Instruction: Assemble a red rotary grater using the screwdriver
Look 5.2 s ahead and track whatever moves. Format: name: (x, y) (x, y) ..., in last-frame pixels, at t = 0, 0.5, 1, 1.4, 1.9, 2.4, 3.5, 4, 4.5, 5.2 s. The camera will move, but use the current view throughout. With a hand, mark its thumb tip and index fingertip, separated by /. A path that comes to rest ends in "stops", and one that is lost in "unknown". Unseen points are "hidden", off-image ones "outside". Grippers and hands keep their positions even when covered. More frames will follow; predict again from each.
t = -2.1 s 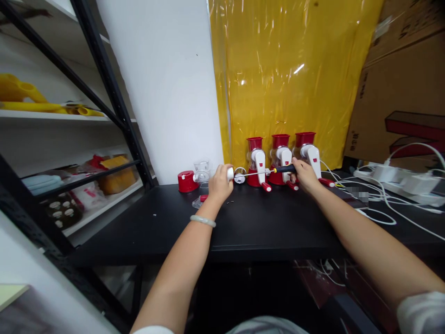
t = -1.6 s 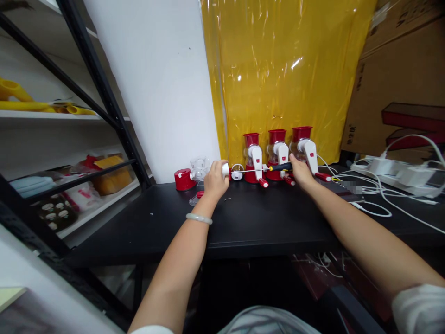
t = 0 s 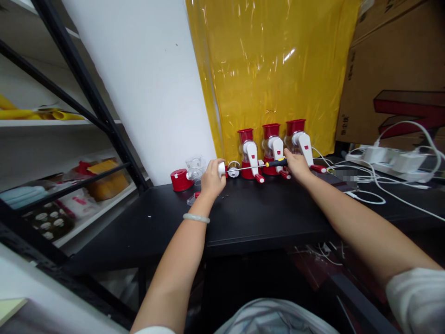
right hand: (283, 149)/(286, 164) (282, 153)/(283, 153) (282, 150)/(283, 152) (282, 148)/(284, 153) (287, 145)/(282, 155) (281, 152)/(283, 153) (283, 153)/(281, 154) (281, 149)/(281, 155) stops

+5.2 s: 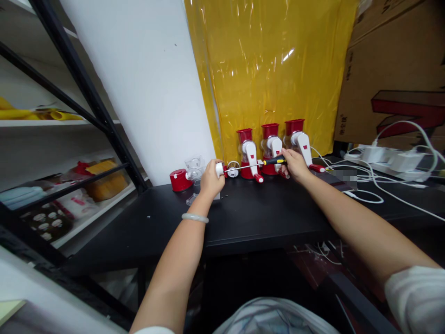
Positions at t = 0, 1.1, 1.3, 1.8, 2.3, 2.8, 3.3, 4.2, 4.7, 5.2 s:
white grater crank with red grip: (219, 176) (219, 179) (219, 179) (220, 180) (219, 180) (220, 180) (219, 179) (218, 173) (214, 170) (211, 170)
left hand: (220, 176)/(222, 163) (221, 178)/(224, 165) (221, 178)/(224, 166) (221, 178)/(224, 166) (221, 178)/(224, 166) (221, 178)/(224, 166) (221, 178)/(224, 166) (219, 173)/(221, 161) (220, 165)/(211, 154) (219, 165)/(210, 157)

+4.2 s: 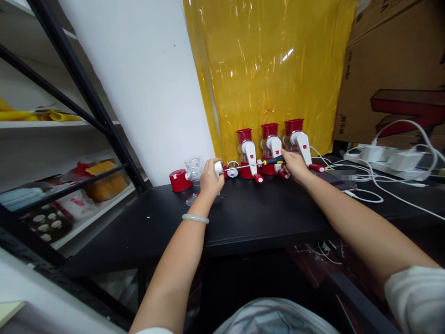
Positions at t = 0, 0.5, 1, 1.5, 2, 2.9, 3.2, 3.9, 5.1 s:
black and yellow screwdriver: (266, 162) (266, 162) (264, 163) (257, 166) (254, 165) (257, 165) (258, 165) (261, 162) (269, 162)
white grater crank with red grip: (218, 173) (214, 171) (211, 170) (206, 170) (205, 168) (206, 168) (207, 168) (212, 167) (220, 186)
left hand: (219, 174)/(221, 161) (220, 166)/(210, 155) (218, 165)/(209, 158) (211, 171)/(206, 160) (209, 172)/(204, 158) (210, 174)/(207, 158) (210, 173)/(207, 158) (218, 171)/(209, 156) (226, 166)/(225, 167)
right hand: (278, 149)/(282, 160) (280, 152)/(282, 157) (282, 158)/(284, 158) (271, 170)/(272, 161) (268, 165)/(271, 163) (268, 160)/(272, 165) (271, 158)/(275, 166) (276, 152)/(276, 155) (283, 145)/(283, 154)

